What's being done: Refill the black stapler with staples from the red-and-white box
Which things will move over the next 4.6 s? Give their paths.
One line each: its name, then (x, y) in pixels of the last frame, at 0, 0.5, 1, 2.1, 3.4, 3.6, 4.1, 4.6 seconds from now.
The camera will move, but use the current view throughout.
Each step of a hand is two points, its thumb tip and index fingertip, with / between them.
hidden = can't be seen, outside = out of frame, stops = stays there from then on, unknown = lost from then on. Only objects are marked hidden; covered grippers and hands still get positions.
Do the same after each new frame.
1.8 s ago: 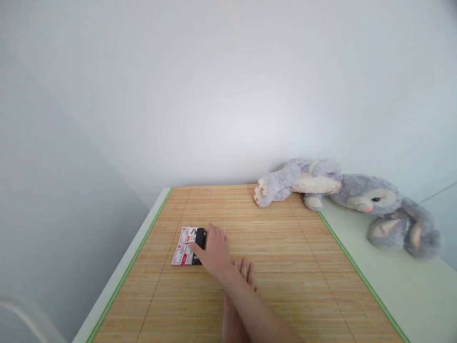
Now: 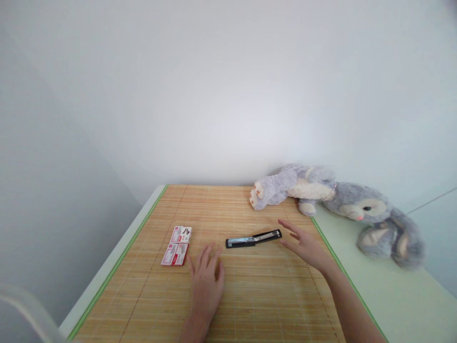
black stapler: (252, 240) (252, 240) (252, 240) (252, 240) (254, 250) stops
red-and-white staple box: (181, 254) (214, 270) (250, 268) (246, 267) (250, 269) stops
silver strip of staples: hidden hidden hidden (246, 266) (242, 250) stops
left hand: (216, 263)/(221, 248) (212, 277)/(216, 259) (242, 277)/(242, 264) (239, 276)/(239, 263) (237, 259)/(236, 249) stops
right hand: (284, 239)/(280, 222) (254, 269)/(250, 267) (256, 261)/(257, 273) (254, 262)/(252, 263) (246, 252)/(245, 250) (246, 253)/(245, 251) (245, 252)/(244, 252) (244, 248)/(244, 252)

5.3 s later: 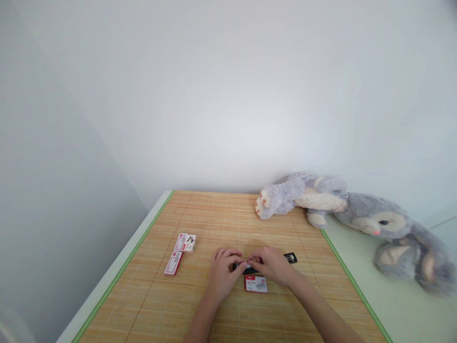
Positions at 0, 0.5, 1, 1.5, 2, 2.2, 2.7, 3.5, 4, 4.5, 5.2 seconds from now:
left hand: (246, 264)/(247, 265) (245, 259)/(245, 264) (245, 258)/(245, 263) (242, 257)/(244, 262) (242, 278)/(241, 267) (242, 277)/(241, 266) (245, 274)/(244, 267) (246, 273)/(246, 267) (246, 273)/(247, 268) (246, 276)/(245, 267) (242, 278)/(242, 266)
right hand: (252, 262)/(250, 267) (255, 264)/(250, 266) (253, 263)/(250, 264) (250, 264)/(246, 260) (253, 268)/(251, 268) (251, 268)/(251, 268) (251, 270)/(248, 269) stops

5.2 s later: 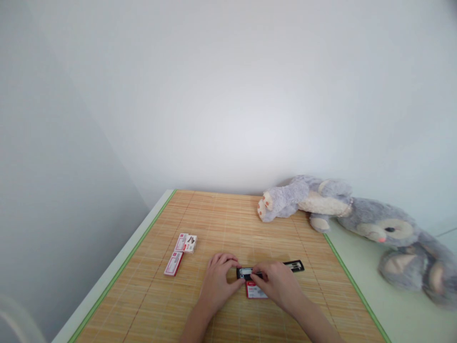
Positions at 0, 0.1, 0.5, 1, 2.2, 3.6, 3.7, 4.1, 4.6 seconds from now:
black stapler: (266, 271) (266, 271) (269, 270) (257, 266) (271, 263) (258, 266) stops
red-and-white staple box: (256, 291) (256, 291) (256, 291) (256, 291) (255, 279) (250, 274) stops
red-and-white staple box: (174, 264) (174, 264) (174, 264) (174, 264) (174, 264) (174, 264) (174, 264) (175, 265) (231, 269)
left hand: (243, 281)/(243, 269) (243, 282)/(243, 269) (243, 279)/(243, 267) (244, 278)/(243, 266) (245, 298)/(250, 280) (262, 304)/(256, 262) (256, 300)/(248, 254) (179, 272)/(175, 257) (223, 285)/(226, 260)
right hand: (254, 275)/(255, 279) (253, 276)/(254, 279) (287, 270)/(285, 250) (261, 270)/(266, 265) (272, 268)/(272, 258) (261, 272)/(258, 263) (265, 272)/(263, 260) stops

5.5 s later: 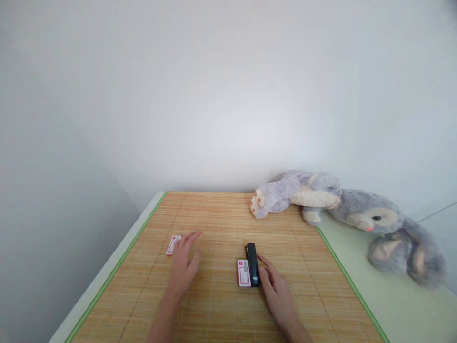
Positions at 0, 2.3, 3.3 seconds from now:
black stapler: (253, 264) (254, 266) (277, 263)
red-and-white staple box: (244, 272) (244, 272) (269, 267)
small white box with stapler picture: hidden (241, 249) (261, 251)
left hand: (199, 249)/(202, 233) (238, 242)/(238, 244) (271, 267)/(255, 254)
right hand: (263, 269)/(258, 257) (248, 288)/(250, 254) (280, 284)/(269, 255)

